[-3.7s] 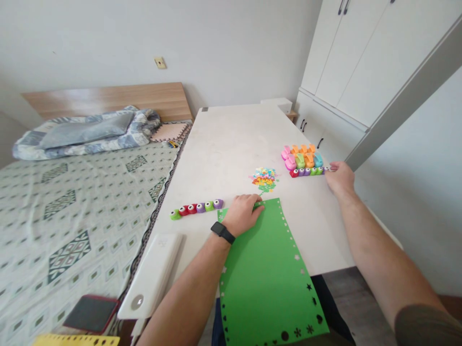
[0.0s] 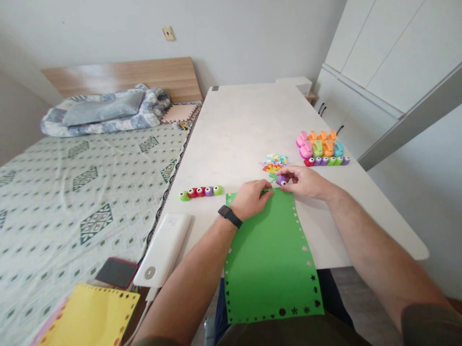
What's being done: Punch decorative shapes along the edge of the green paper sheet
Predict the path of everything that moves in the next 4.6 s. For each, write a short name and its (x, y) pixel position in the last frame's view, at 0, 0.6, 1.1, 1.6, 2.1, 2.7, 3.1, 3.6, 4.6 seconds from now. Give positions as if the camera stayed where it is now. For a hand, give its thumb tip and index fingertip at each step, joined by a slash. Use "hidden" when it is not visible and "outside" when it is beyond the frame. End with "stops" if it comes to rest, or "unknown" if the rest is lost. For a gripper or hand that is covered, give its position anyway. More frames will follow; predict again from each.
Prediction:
right hand: (280, 189)/(276, 177) (282, 192)/(276, 180) (280, 196)/(273, 182) (281, 198)/(271, 184) (279, 195)/(271, 184) (278, 196)/(273, 186) stops

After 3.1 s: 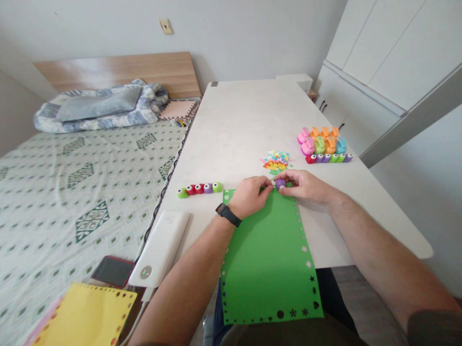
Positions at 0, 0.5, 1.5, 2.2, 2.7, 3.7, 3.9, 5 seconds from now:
purple craft punch: (281, 184) (281, 184) (281, 184) (279, 186) (277, 186) (281, 176) (282, 174) (285, 171)
left hand: (272, 188)/(273, 189) (272, 187)/(273, 189) (272, 188)/(273, 190) (286, 198)/(279, 182) (284, 197)/(278, 186) (272, 190)/(272, 187) (272, 190)/(273, 186) (273, 190)/(275, 183)
right hand: (280, 192)/(274, 182) (279, 192)/(273, 181) (278, 192)/(275, 184) (276, 192)/(273, 184) (276, 195)/(271, 186) (278, 179)/(276, 175) (281, 171)/(279, 174) (286, 163)/(282, 174)

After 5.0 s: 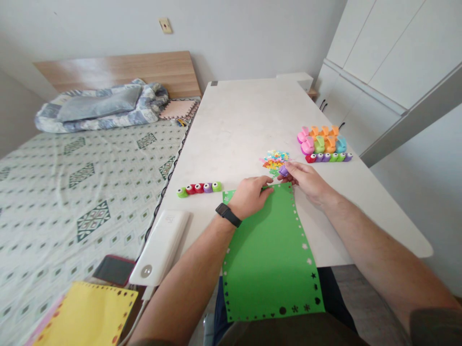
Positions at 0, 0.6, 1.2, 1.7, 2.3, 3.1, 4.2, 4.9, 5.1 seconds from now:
purple craft punch: (284, 170) (291, 166) (294, 164) (293, 164) (295, 162) (304, 157) (318, 165) stops
right hand: (285, 163)/(281, 173) (296, 155)/(285, 169) (293, 157)/(294, 164) (291, 160)/(294, 162) (295, 155)/(296, 163) (304, 160)/(307, 156) (312, 167)/(317, 168) (268, 158)/(272, 154) (237, 163)/(241, 157)

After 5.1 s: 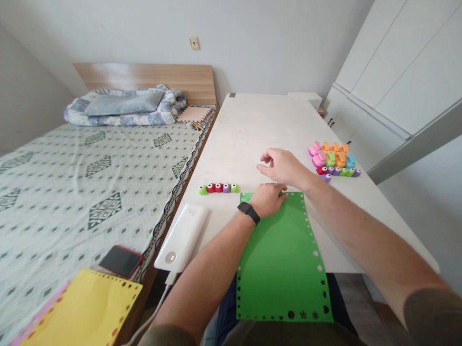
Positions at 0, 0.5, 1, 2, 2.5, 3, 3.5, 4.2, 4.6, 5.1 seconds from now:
green craft punch: (203, 189) (203, 189) (200, 192) (254, 157) (303, 179) (300, 183) stops
right hand: (260, 167)/(263, 162) (206, 190)/(209, 179) (201, 192)/(202, 189) (252, 163)/(250, 152) (301, 186)/(297, 173) (300, 190)/(293, 178) stops

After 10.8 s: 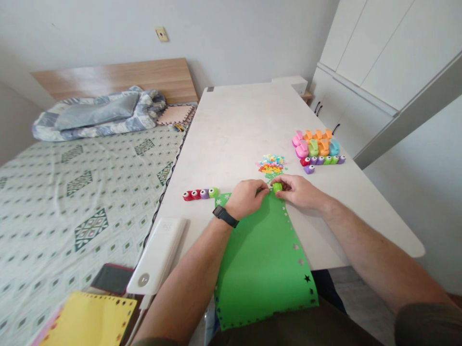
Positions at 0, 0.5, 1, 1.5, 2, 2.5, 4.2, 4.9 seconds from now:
green craft punch: (277, 187) (277, 187) (277, 189) (277, 189) (277, 188) (278, 185) (281, 174) (328, 151)
left hand: (268, 191)/(268, 194) (270, 190)/(270, 193) (283, 201)/(276, 183) (282, 198)/(276, 189) (282, 197)/(278, 187) (277, 199)/(273, 183) (270, 194)/(276, 182) (269, 194)/(271, 190)
right hand: (276, 195)/(271, 186) (276, 195)/(271, 187) (277, 196)/(269, 188) (277, 197)/(268, 188) (278, 196)/(270, 188) (275, 192)/(271, 183) (283, 166)/(278, 177) (323, 152)/(328, 148)

